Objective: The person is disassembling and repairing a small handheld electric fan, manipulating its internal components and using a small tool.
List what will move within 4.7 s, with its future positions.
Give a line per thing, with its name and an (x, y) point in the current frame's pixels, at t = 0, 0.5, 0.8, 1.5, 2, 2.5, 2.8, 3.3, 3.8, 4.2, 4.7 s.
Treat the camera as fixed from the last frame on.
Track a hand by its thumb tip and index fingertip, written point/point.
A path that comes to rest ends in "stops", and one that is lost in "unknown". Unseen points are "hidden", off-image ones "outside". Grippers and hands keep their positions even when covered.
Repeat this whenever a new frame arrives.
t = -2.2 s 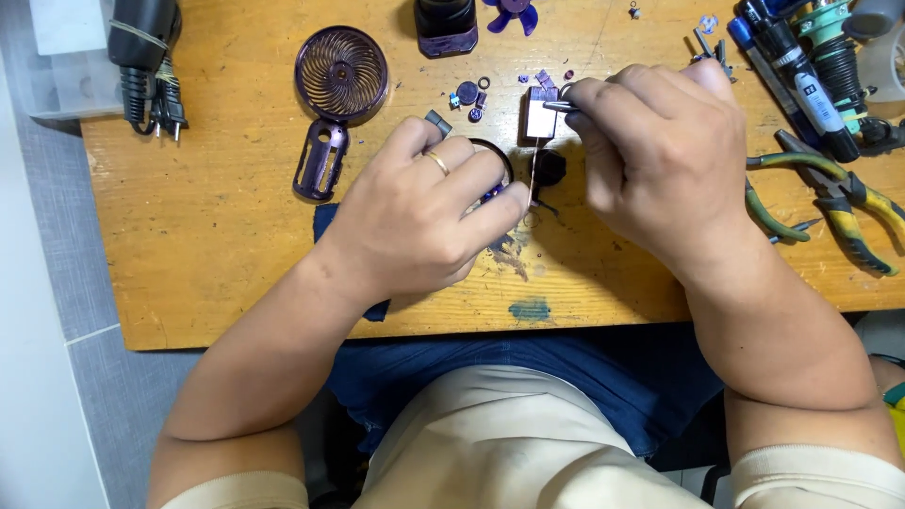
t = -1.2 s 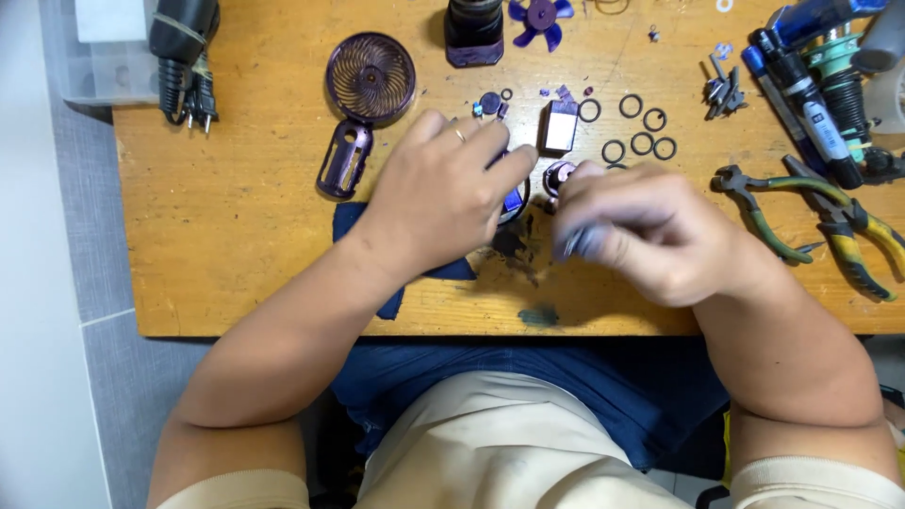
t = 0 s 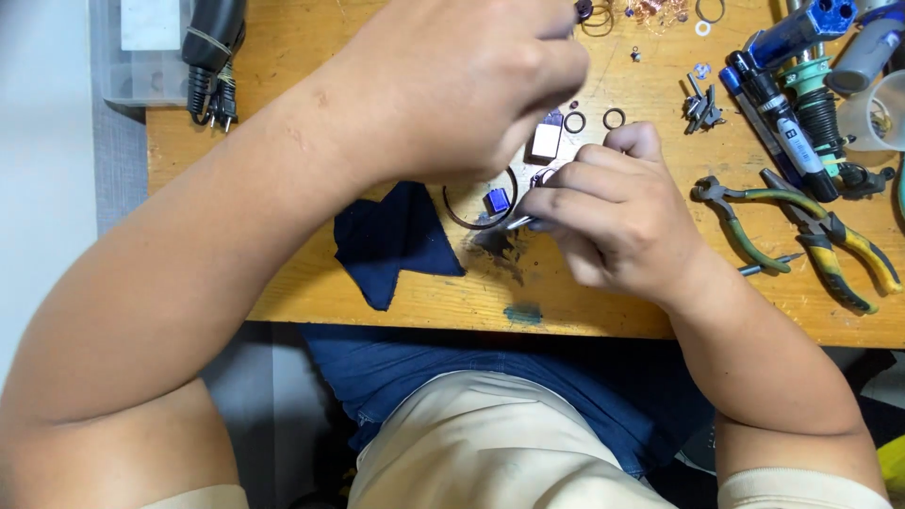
metal nail clipper: (523, 222) (613, 145) (582, 128) (526, 219) (549, 198) (547, 150) (549, 168) (553, 200) (547, 150) (549, 162) (553, 180)
left hand: (544, 104)/(530, 95) (527, 211)/(529, 195) (534, 220)/(519, 237) (507, 144)/(517, 126) (504, 192)/(504, 183) (503, 230)/(499, 219) (504, 192)/(517, 190) (498, 178)/(516, 165) (514, 186)/(516, 184) (509, 182)/(518, 176) (516, 173)/(530, 167)
right hand: (560, 202)/(532, 206) (618, 144)/(606, 147) (610, 127)/(596, 129) (559, 202)/(534, 202) (576, 195)/(551, 189) (571, 149)/(558, 139) (572, 184)/(559, 187) (570, 193)/(551, 194) (583, 158)/(563, 145) (568, 212)/(539, 201) (560, 177)/(547, 181)

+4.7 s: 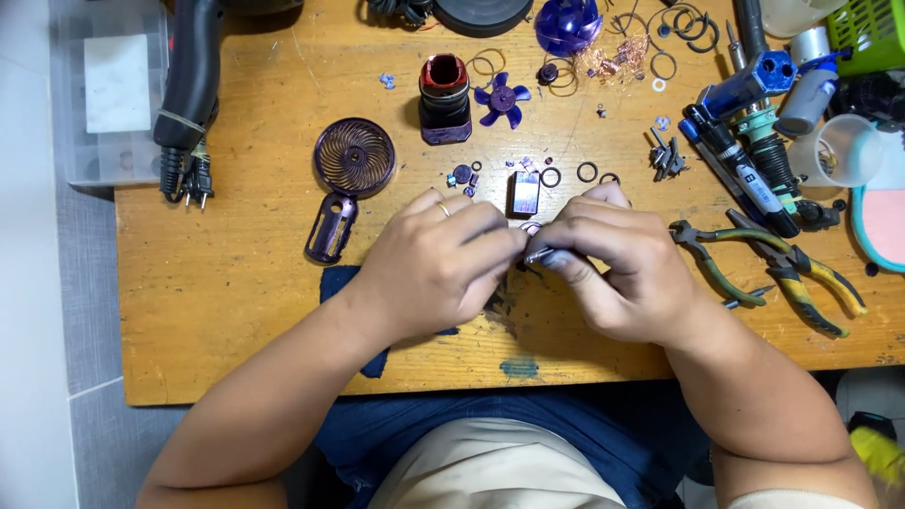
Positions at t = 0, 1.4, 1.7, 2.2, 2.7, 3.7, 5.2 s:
metal nail clipper: (539, 254) hidden (510, 289) (544, 232) (537, 204) hidden (566, 228)
small purple motor stator: hidden hidden hidden hidden hidden (506, 255) (491, 227)
left hand: (502, 247)/(515, 241) (494, 246)/(496, 248) (501, 254)/(513, 248) (503, 240)/(519, 224) (505, 246)/(519, 231) (502, 265)/(512, 248) (485, 224)/(501, 216)
right hand: (546, 253)/(533, 254) (552, 269)/(544, 264) (555, 293)/(532, 286) (550, 239)/(536, 233) (548, 215)/(540, 197) (527, 268)/(519, 249) (565, 234)/(567, 210)

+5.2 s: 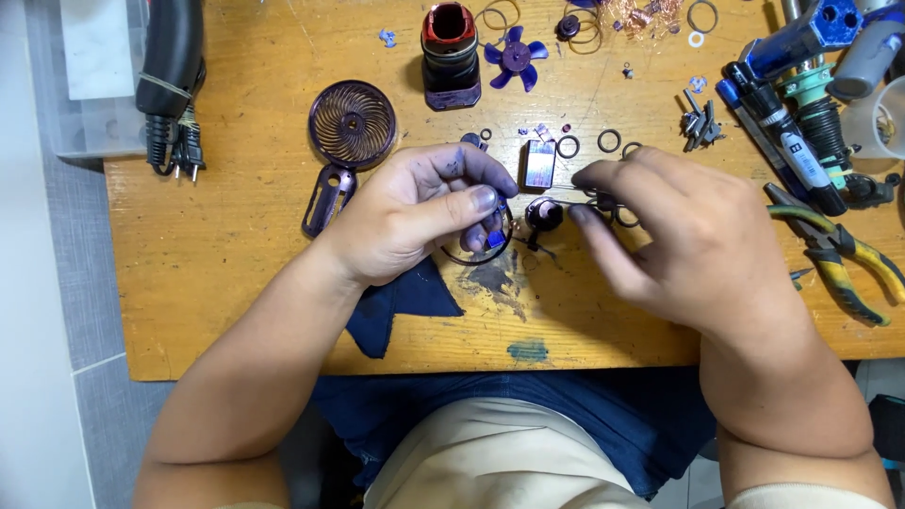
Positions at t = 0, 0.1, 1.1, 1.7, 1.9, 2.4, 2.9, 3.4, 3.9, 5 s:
metal nail clipper: (583, 204) (575, 212) (584, 216) (602, 203) (612, 211) (592, 217) (592, 235) (591, 248) (591, 245) (581, 208)
small purple motor stator: (499, 202) (494, 195) (513, 205) (492, 192) (493, 181) (506, 194) (502, 184) (496, 164) (489, 153) (520, 229)
thin copper wire: hidden hidden (532, 204) hidden hidden hidden (520, 212) (546, 240) (546, 237) (532, 199)
left hand: (493, 199)/(510, 190) (490, 192)/(507, 181) (506, 215)/(518, 191) (514, 202)/(532, 178) (506, 199)/(526, 164) (510, 213)/(536, 174) (506, 202)/(529, 167) (505, 188)/(511, 153) (489, 170)/(496, 136) (516, 237)/(526, 213)
right hand: (582, 211)/(585, 184) (579, 228)/(581, 197) (562, 214)/(557, 213) (579, 210)/(568, 179) (560, 221)/(588, 121) (563, 210)/(549, 205) (547, 242)/(539, 241) (553, 270)/(562, 291) (556, 267)/(549, 279) (562, 205)/(540, 190)

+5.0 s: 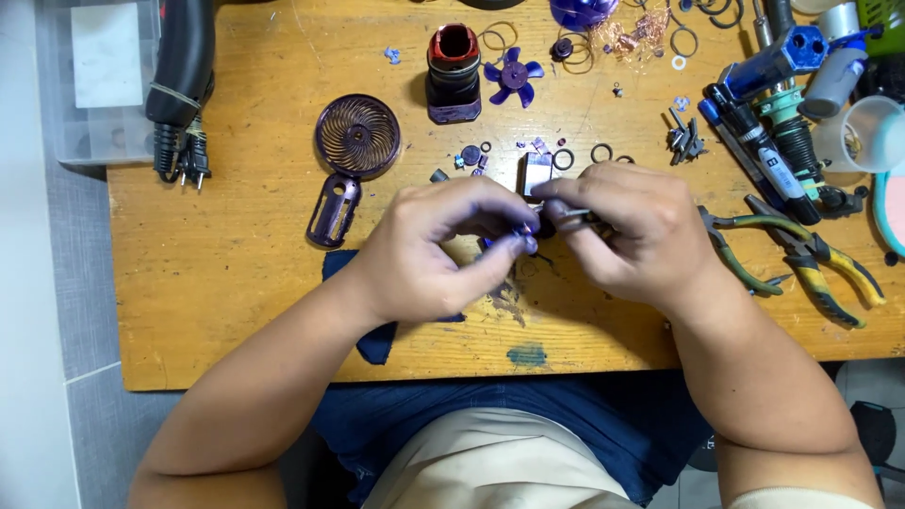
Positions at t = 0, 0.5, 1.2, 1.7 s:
metal nail clipper: (580, 215) (607, 260) (563, 220) (591, 228)
small purple motor stator: (525, 233) (528, 213) (522, 214) (513, 217)
left hand: (520, 242)/(530, 218) (528, 229)/(528, 199) (516, 221)/(521, 200) (509, 227)/(529, 213)
right hand: (562, 213)/(540, 198) (573, 269)/(564, 275) (561, 222)/(535, 193) (562, 229)/(552, 226)

